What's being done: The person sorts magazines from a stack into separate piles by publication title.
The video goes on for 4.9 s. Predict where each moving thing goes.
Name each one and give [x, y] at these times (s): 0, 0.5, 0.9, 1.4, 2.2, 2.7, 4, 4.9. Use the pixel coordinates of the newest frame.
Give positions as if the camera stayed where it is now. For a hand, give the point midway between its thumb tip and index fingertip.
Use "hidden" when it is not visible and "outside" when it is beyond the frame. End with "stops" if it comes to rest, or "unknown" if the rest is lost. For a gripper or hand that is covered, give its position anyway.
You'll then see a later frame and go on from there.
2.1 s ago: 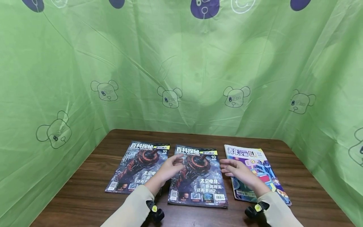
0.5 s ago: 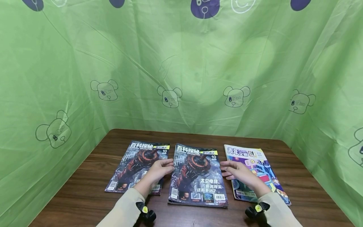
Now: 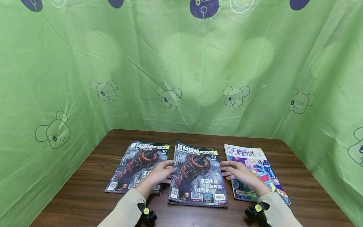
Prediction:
dark science magazine with red machine cover: [197, 174] [198, 173] [199, 172] [199, 171] [198, 168] [191, 167] [154, 166] [141, 165]
left hand: [174, 167] [174, 167] [174, 165] [174, 165] [173, 164] [166, 162] [129, 161] [116, 160]

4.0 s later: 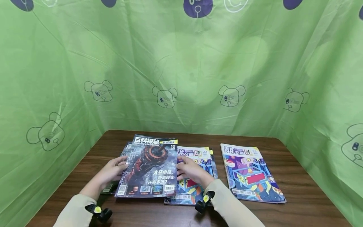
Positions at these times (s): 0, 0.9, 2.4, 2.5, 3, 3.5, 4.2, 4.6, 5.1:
dark science magazine with red machine cover: [150, 166] [137, 166] stops
left hand: [125, 162] [111, 161] [113, 163] [114, 163] [120, 161] [125, 161] [139, 161] [148, 162] [159, 163]
right hand: [175, 163] [160, 165] [161, 166] [161, 166] [163, 165] [168, 164] [178, 165] [186, 166] [197, 166]

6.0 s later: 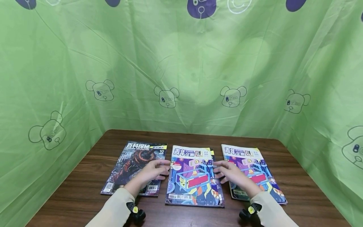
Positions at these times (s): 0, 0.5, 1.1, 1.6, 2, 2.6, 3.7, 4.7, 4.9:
colorful cartoon-cover magazine: [193, 175] [194, 175] [195, 174] [198, 175] [199, 175] [200, 175] [200, 174] [203, 170] [205, 169]
left hand: [167, 167] [168, 166] [169, 164] [172, 166] [174, 167] [175, 167] [178, 169] [179, 166] [181, 166]
right hand: [214, 167] [220, 168] [220, 169] [220, 169] [222, 168] [221, 165] [220, 169] [226, 168] [228, 168]

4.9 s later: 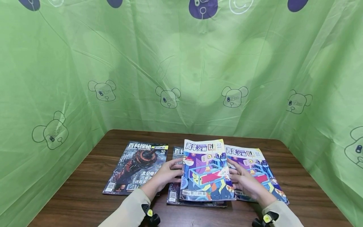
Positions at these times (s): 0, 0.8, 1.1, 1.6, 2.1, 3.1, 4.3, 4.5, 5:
colorful cartoon-cover magazine: [206, 170] [222, 169] [229, 169] [239, 169] [247, 168] [253, 171] stops
left hand: [183, 166] [198, 166] [204, 165] [214, 167] [225, 168] [233, 172] [233, 172] [228, 170] [214, 164]
right hand: [229, 168] [244, 168] [251, 167] [262, 168] [271, 168] [277, 169] [268, 165] [262, 164] [247, 162]

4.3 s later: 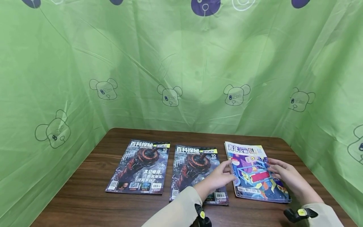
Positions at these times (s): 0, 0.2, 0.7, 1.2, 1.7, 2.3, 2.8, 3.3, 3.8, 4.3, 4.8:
left hand: [235, 170] [230, 169] [216, 162] [201, 159] [189, 161] [177, 160] [170, 163] [171, 165] [177, 168] [176, 167] [176, 165]
right hand: [270, 163] [265, 162] [249, 161] [235, 161] [228, 163] [228, 163] [227, 165] stops

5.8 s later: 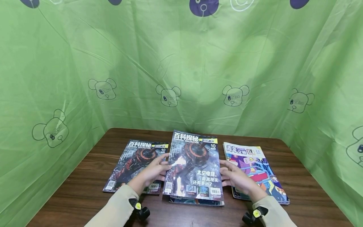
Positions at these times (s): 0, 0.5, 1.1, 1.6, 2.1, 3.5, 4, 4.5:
dark science magazine with red machine cover: [193, 165] [184, 165] [171, 164] [157, 165] [146, 164] [140, 166] stops
left hand: [169, 161] [160, 160] [147, 160] [134, 161] [122, 161] [116, 163] [116, 162] [119, 158]
right hand: [218, 166] [210, 166] [195, 167] [181, 165] [169, 164] [162, 166] stops

